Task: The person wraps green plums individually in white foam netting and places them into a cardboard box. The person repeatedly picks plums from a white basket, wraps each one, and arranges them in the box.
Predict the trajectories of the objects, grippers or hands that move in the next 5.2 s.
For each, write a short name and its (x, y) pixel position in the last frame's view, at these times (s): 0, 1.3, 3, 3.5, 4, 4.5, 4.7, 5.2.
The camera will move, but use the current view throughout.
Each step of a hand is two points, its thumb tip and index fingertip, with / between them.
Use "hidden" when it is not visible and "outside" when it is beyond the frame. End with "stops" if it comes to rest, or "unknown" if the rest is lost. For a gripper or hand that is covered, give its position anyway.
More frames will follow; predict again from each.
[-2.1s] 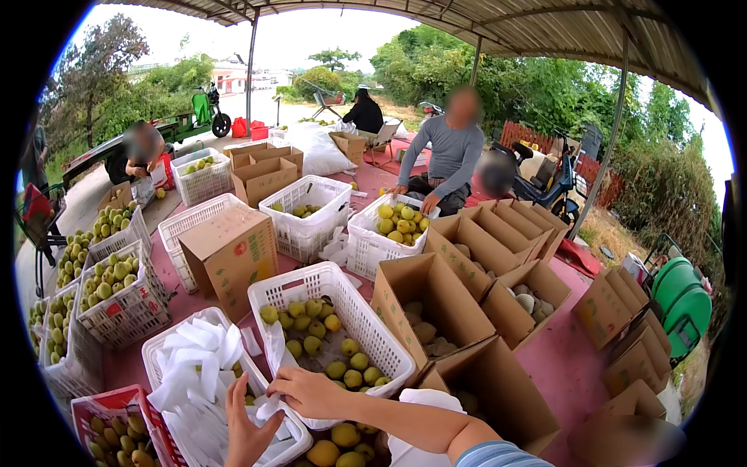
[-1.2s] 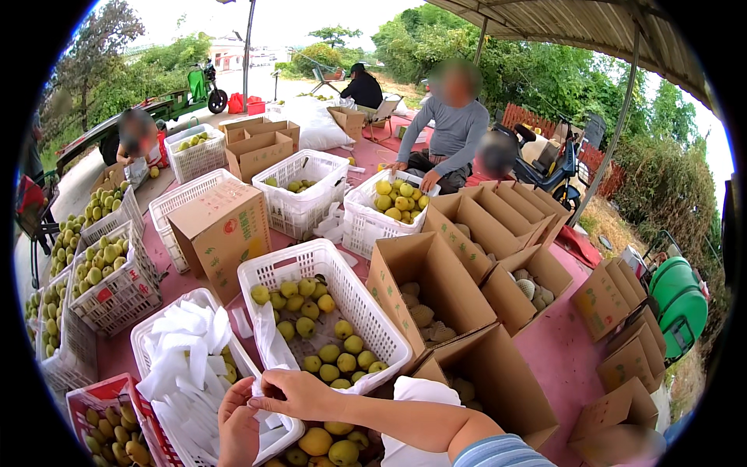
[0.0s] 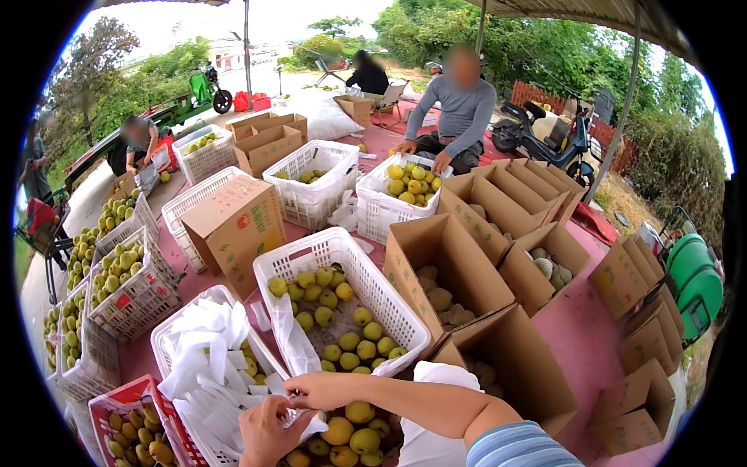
white foam net sleeve: (299, 414) (259, 386) (235, 383) (276, 385) (298, 397) (259, 374) (255, 381) (367, 318)
green plum: (278, 286) (278, 286) (254, 374) (274, 410) (287, 423) (254, 391) (253, 379) (370, 314)
left hand: (304, 415)/(282, 407) (251, 402)/(255, 388) (274, 391)/(273, 379) (241, 423)/(270, 393) (253, 427)/(277, 412) (259, 399)/(239, 367) (241, 384)/(238, 358) (282, 409)/(304, 378)
right hand: (289, 403)/(290, 399) (273, 439)/(261, 423) (272, 355)/(262, 366) (280, 384)/(266, 395) (282, 392)/(266, 404) (273, 393)/(277, 376) (292, 387)/(270, 332) (366, 339)/(363, 302)

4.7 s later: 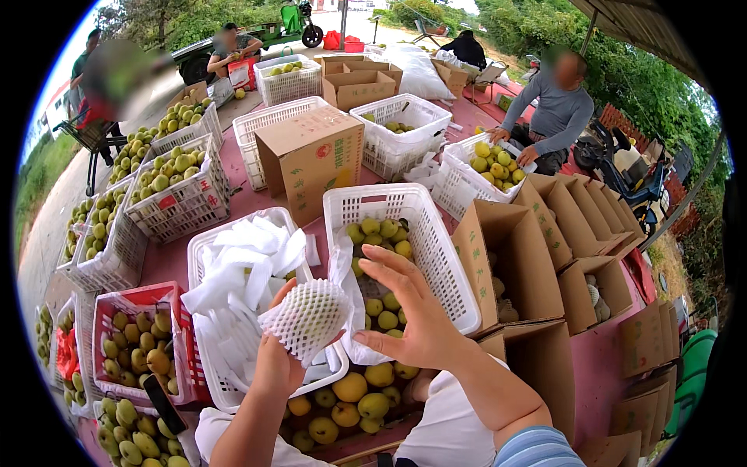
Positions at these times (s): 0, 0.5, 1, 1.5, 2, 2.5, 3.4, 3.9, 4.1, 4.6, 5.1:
white foam net sleeve: (307, 318) (444, 281) (502, 274) hidden hidden hidden hidden hidden hidden hidden hidden
green plum: (310, 315) (444, 280) (501, 275) hidden hidden hidden hidden hidden hidden hidden hidden
white foam net sleeve: hidden hidden hidden hidden (271, 303) (305, 310) (336, 312) (338, 367) (337, 353) (327, 289) (337, 316)
left hand: (291, 317)/(294, 288) (334, 357)/(362, 326) (303, 321)/(316, 311) (136, 309)/(148, 295) (166, 300)/(171, 294) (285, 317)/(272, 294) (328, 331)/(328, 301) (362, 366)/(348, 349) (351, 363)/(328, 354) (307, 323)/(334, 307) (293, 311)/(336, 316)
right hand: (357, 335)/(358, 269) (440, 302)/(443, 263) (507, 272)/(510, 275) (360, 267)/(358, 254) (288, 308)/(282, 300) (331, 298)/(332, 283) (338, 320)/(343, 294) (327, 356)/(328, 349) (332, 334)/(338, 325) (332, 323)/(339, 314) (321, 359)/(321, 347)

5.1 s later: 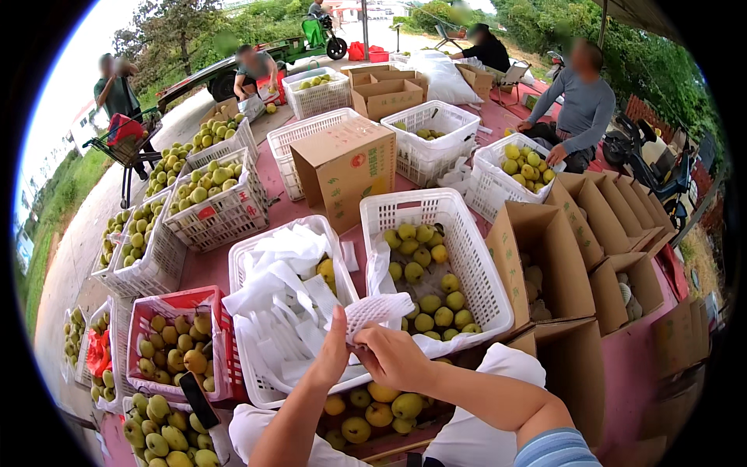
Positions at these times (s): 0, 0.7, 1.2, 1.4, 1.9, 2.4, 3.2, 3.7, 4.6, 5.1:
white foam net sleeve: (376, 313) (291, 314) (284, 334) (281, 340) (289, 335) (330, 349) (380, 330) (353, 324) (380, 339) (534, 257)
green plum: (391, 238) (391, 238) (391, 237) (392, 239) (404, 235) (348, 333) (366, 358) (374, 344) (390, 340) (538, 258)
left hand: (334, 308)/(374, 314) (256, 298)/(279, 284) (251, 326)/(262, 312) (248, 331)/(257, 321) (254, 327)/(280, 313) (335, 330)/(358, 315) (331, 370)/(370, 329) (383, 356)/(371, 315) (378, 366)/(377, 325) (365, 334)/(371, 311)
right hand: (359, 353)/(360, 341) (357, 290)/(356, 280) (394, 244)/(393, 231) (390, 243)/(393, 231) (417, 226)/(402, 237) (355, 353)/(362, 297) (383, 327)/(359, 333) (408, 298)/(410, 316) (389, 368)/(380, 312) (521, 277)/(546, 255)

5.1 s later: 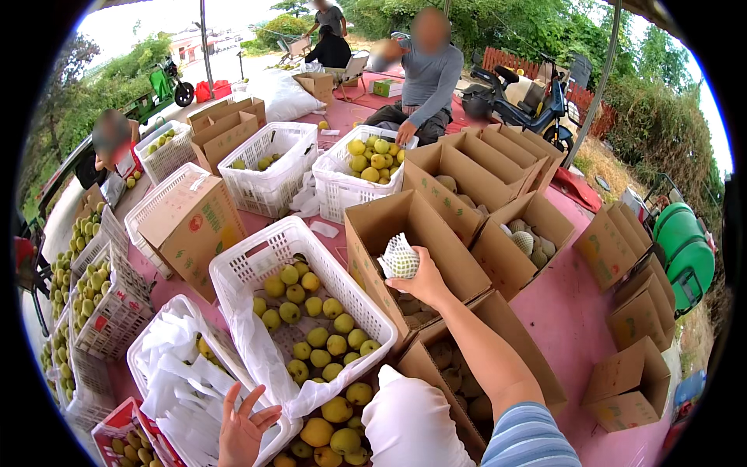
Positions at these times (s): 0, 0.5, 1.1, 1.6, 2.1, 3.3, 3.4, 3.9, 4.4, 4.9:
white foam net sleeve: hidden hidden (239, 416) (239, 416) (247, 397) (252, 386) (258, 380) (254, 395) (271, 401) (256, 392)
left hand: (235, 413)/(240, 384) (214, 409)/(224, 382) (101, 439)/(101, 427) (115, 430)/(115, 421) (233, 416)/(228, 390) (232, 411)/(226, 379) (233, 409)/(229, 376) (239, 415)/(204, 381) (294, 440)/(276, 440) (203, 423)/(235, 415)
right hand: (390, 285)/(413, 249) (417, 278)/(433, 262) (237, 363)/(235, 358) (204, 398)/(187, 375) (235, 394)/(228, 373) (241, 404)/(239, 389) (249, 402)/(240, 385) (250, 405)/(253, 393) (246, 392)/(248, 382) (239, 438)/(233, 429)

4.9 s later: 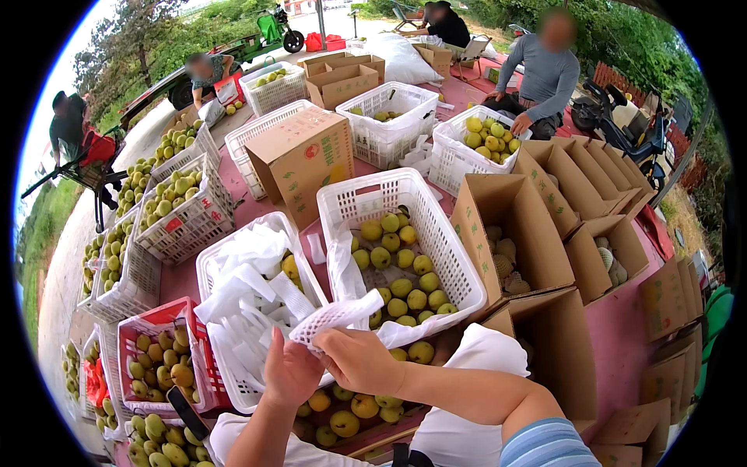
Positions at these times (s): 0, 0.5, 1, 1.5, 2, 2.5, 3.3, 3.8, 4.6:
white foam net sleeve: (336, 318) (284, 326) (265, 389) (275, 399) (299, 378) (301, 381) (285, 311) (270, 311) (310, 308)
green plum: hidden hidden hidden hidden hidden hidden (396, 200) (316, 292) (264, 331)
green plum with stem: hidden hidden hidden hidden hidden hidden (403, 236) (358, 342) (351, 327)
left hand: (282, 331)/(322, 329) (283, 333)/(284, 316) (269, 387)/(260, 367) (283, 385)/(281, 376) (300, 357)/(299, 348) (290, 354)/(294, 349) (259, 319)/(265, 309) (252, 321)/(262, 309) (215, 330)/(261, 296)
right hand: (318, 353)/(318, 341) (301, 369)/(293, 355) (389, 264)/(384, 259) (356, 264)/(355, 252) (368, 280)/(371, 256) (371, 286)/(380, 270) (387, 205)/(403, 186) (339, 287)/(304, 297) (337, 294)/(316, 306)

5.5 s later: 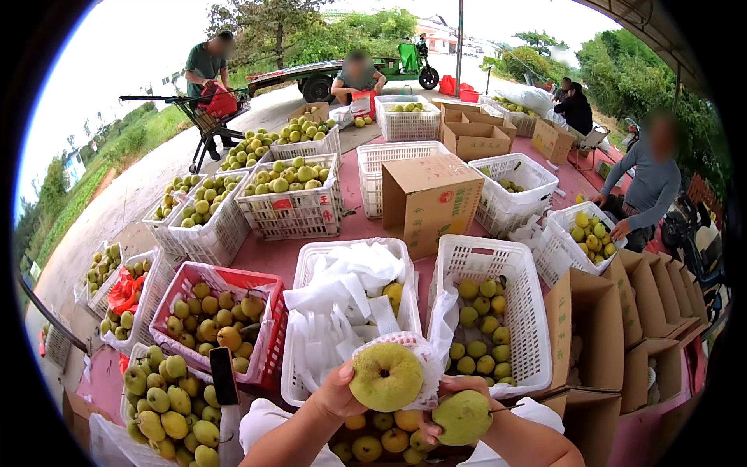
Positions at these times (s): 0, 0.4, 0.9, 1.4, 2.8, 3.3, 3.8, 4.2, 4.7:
white foam net sleeve: (418, 360) (397, 329) (366, 334) (467, 360) hidden hidden hidden hidden hidden
green plum: (386, 376) (399, 352) (371, 333) (472, 362) hidden hidden hidden hidden hidden
green plum with stem: (462, 417) (471, 390) (437, 426) (494, 409) (445, 388) (444, 397) (442, 396) (437, 403) (437, 422)
white foam net sleeve: hidden hidden hidden hidden (339, 361) (423, 353) (451, 354) (433, 363) (417, 386)
left hand: (346, 370)/(404, 347) (392, 351)/(403, 330) (348, 319)/(369, 308) (411, 354)/(434, 341) (347, 360)/(344, 354) (406, 360)/(404, 342) (422, 378)/(429, 355) (408, 380)/(418, 356) (428, 424)/(442, 402)
right hand: (455, 380)/(417, 383) (477, 347)/(438, 335) (419, 413)/(407, 371) (496, 375)/(488, 335) (456, 354)/(441, 363) (443, 355)/(426, 369) (428, 372)/(428, 368) (422, 382)/(426, 377) (412, 392)/(405, 396)

